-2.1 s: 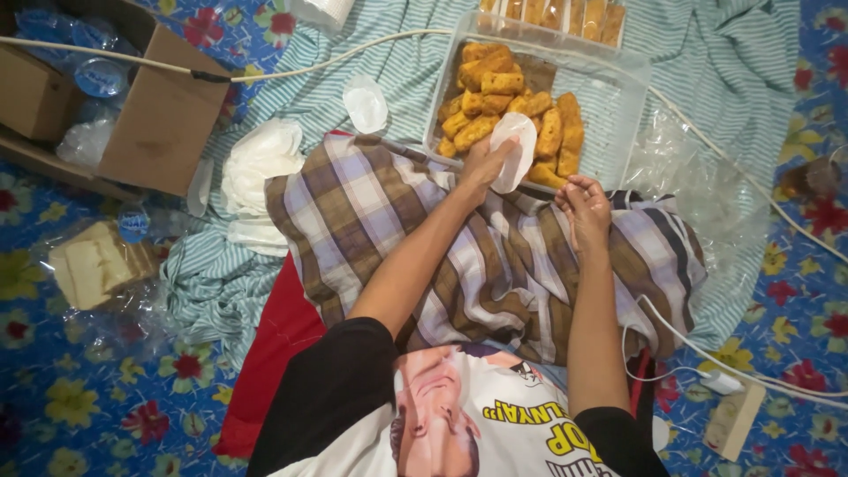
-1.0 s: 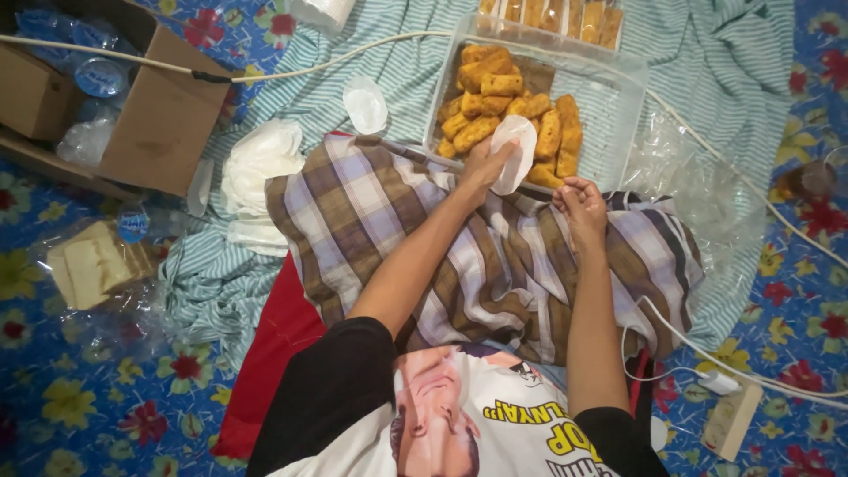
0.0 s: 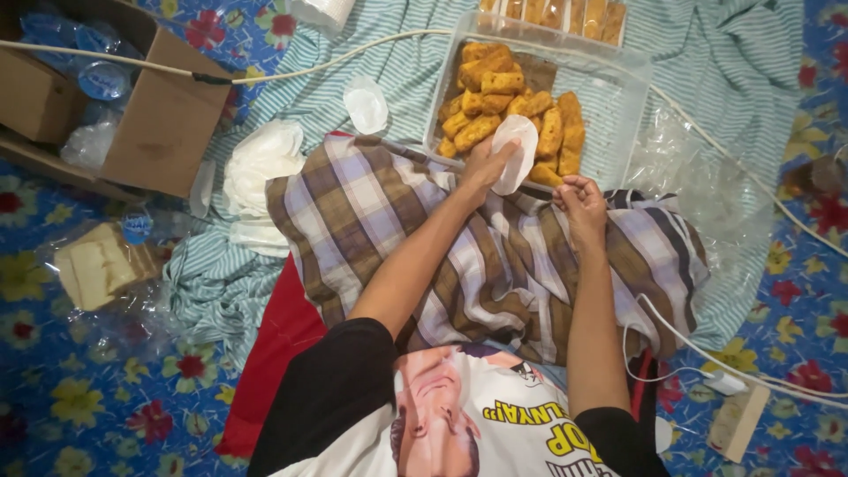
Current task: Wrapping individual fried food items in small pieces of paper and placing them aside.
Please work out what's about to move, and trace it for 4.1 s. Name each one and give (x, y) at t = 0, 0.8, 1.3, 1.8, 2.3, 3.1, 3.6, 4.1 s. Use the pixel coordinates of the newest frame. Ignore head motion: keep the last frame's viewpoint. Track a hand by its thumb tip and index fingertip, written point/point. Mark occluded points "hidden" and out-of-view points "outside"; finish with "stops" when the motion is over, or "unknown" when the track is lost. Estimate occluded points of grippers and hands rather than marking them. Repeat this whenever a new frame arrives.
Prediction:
white oval paper liner: (517, 152) (517, 155) (517, 155) (519, 157) (522, 158) (515, 146) (518, 130) (525, 129)
left hand: (522, 140)/(510, 136) (523, 141)/(509, 136) (521, 143)/(509, 136) (523, 143)/(512, 145) (527, 142)/(516, 147) (518, 129)/(508, 128) (513, 100)/(508, 104) (518, 106)/(516, 111)
right hand: (563, 187)/(567, 178) (561, 188)/(566, 179) (560, 188)/(565, 180) (559, 188)/(564, 181) (557, 186)/(563, 179) (603, 145)/(617, 133) (565, 149)/(591, 121) (561, 144)/(583, 121)

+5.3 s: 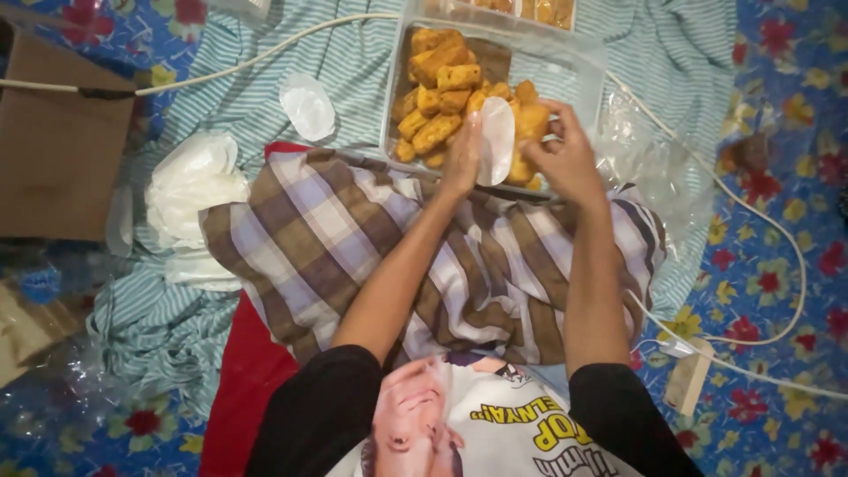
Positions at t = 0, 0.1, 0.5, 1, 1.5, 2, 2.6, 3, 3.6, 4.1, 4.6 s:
white oval paper liner: (496, 140) (492, 143) (497, 148) (492, 155) (492, 155) (502, 168) (510, 181) (512, 179) (518, 180) (516, 178) (509, 134)
golden fried roll: (529, 138) (514, 141) (505, 140) (500, 148) (498, 149) (497, 169) (500, 182) (503, 181) (506, 183) (505, 181) (501, 136)
left hand: (474, 118)/(485, 115) (474, 120)/(480, 113) (480, 131)/(487, 122) (476, 134)/(486, 126) (476, 126)/(486, 123) (486, 131)/(494, 132) (526, 218)/(517, 171) (499, 209)/(503, 164) (509, 206)/(511, 168) (491, 201)/(506, 167) (494, 158)/(496, 130)
right hand: (525, 147)/(542, 103) (509, 152)/(524, 106) (493, 157)/(507, 113) (490, 161)/(499, 120) (491, 164)/(501, 123) (532, 157)/(525, 148) (514, 189)/(517, 177) (520, 187)/(522, 174) (513, 200)/(519, 177) (511, 195)/(517, 176) (525, 188)/(526, 168)

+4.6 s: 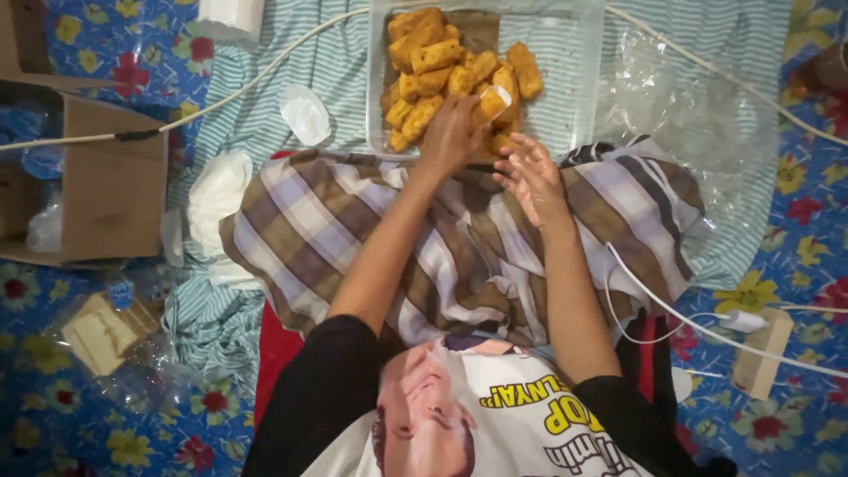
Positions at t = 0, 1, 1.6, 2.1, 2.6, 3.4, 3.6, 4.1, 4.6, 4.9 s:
golden fried roll: (490, 105) (490, 87) stops
white oval paper liner: (305, 115) (305, 115) (313, 108) (319, 102) (322, 104) (324, 103) (303, 97) (442, 131) (506, 181) (522, 168)
left hand: (483, 131)/(479, 100) (470, 96)/(470, 90) (318, 58)/(311, 57) (297, 102)/(291, 97) (295, 103)/(289, 99) (300, 94)/(296, 93) (284, 75)/(281, 70) (429, 105)/(423, 80) (505, 159)/(496, 123) (500, 169)/(499, 149)
right hand: (514, 159)/(517, 136) (516, 163)/(516, 139) (519, 161)/(521, 140) (521, 162)/(523, 141) (518, 163)/(521, 142) (516, 165)/(518, 143) (517, 166)/(518, 145) (524, 167)/(514, 142) (530, 156)/(519, 133) (557, 146)/(549, 121)

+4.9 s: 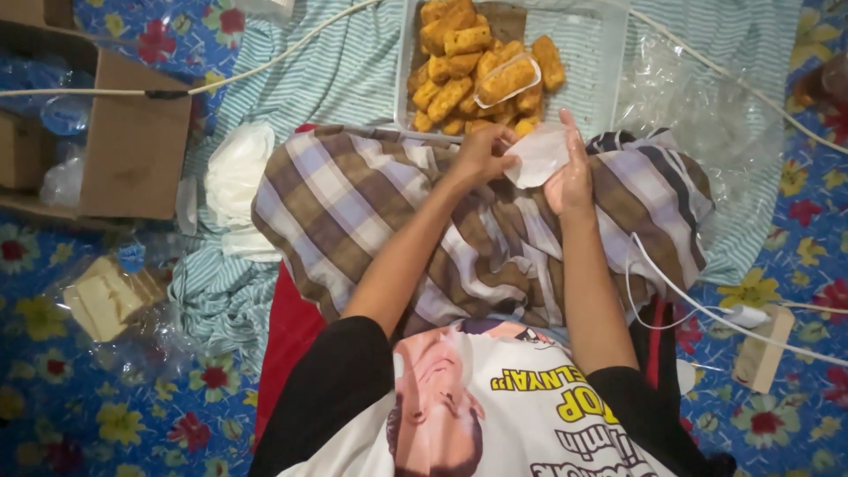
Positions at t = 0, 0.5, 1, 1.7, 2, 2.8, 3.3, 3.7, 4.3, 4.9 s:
white oval paper liner: (509, 82) (509, 82) (509, 82) (509, 82) (509, 82) (527, 63) (513, 59) stops
golden fried roll: (507, 80) (507, 80) (507, 80) (507, 80) (507, 80) (523, 62) (512, 56) stops
white oval paper liner: (538, 155) (552, 136) (563, 125) (568, 127) (567, 127) (581, 108) (570, 114) (477, 37) (378, 72) (378, 72)
left hand: (515, 157)/(515, 137) (524, 151)/(522, 122) (519, 147)/(518, 131) (507, 116)/(494, 117) (492, 123)/(496, 108) (503, 77)/(505, 57) (538, 126)/(532, 117) (451, 65)/(449, 65) (414, 70)/(404, 71) (435, 70)/(434, 65)
right hand: (574, 130)/(567, 109) (576, 124)/(557, 112) (595, 112)/(568, 101) (600, 117)/(572, 105) (597, 116)/(569, 105) (610, 110)/(574, 94) (604, 113)/(572, 96) (592, 110)/(566, 103) (580, 121)/(567, 111) (674, 96)/(689, 76)

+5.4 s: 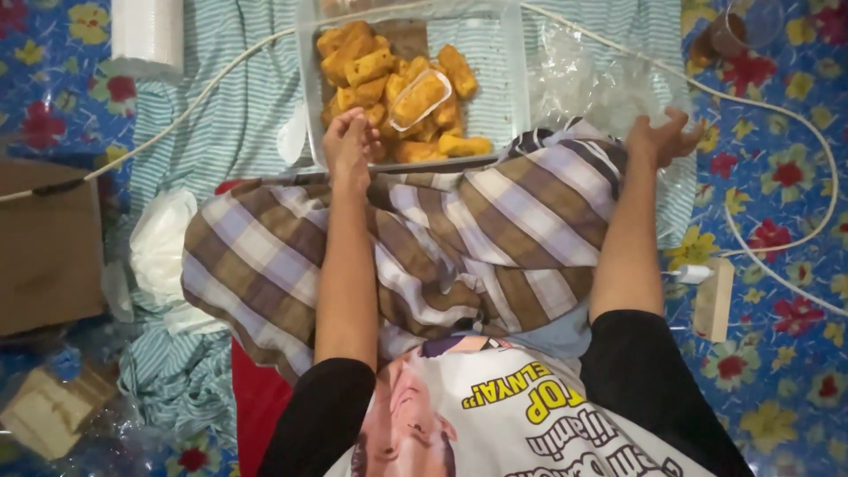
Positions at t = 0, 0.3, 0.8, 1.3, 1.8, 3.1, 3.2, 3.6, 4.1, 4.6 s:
small clear plastic bag: hidden (648, 117) (703, 95) (623, 64) (450, 131) (422, 126) (422, 128) (437, 132) (436, 123) (447, 122)
left hand: (361, 117)/(357, 109) (363, 118)/(361, 110) (365, 117)/(363, 108) (369, 117)/(371, 110) (418, 114)/(414, 108) (389, 116)/(387, 106) (390, 121)/(387, 112) (397, 123)/(395, 124) (401, 115)/(389, 109) (415, 129)/(410, 121)
right hand: (647, 116)/(668, 113) (646, 125)/(654, 118) (689, 117)/(716, 95) (618, 86)/(639, 63) (460, 152)/(473, 104) (471, 135)/(467, 119) (469, 139)/(465, 121) (490, 117)/(482, 110) (495, 109)/(486, 101) (496, 109)/(487, 100)

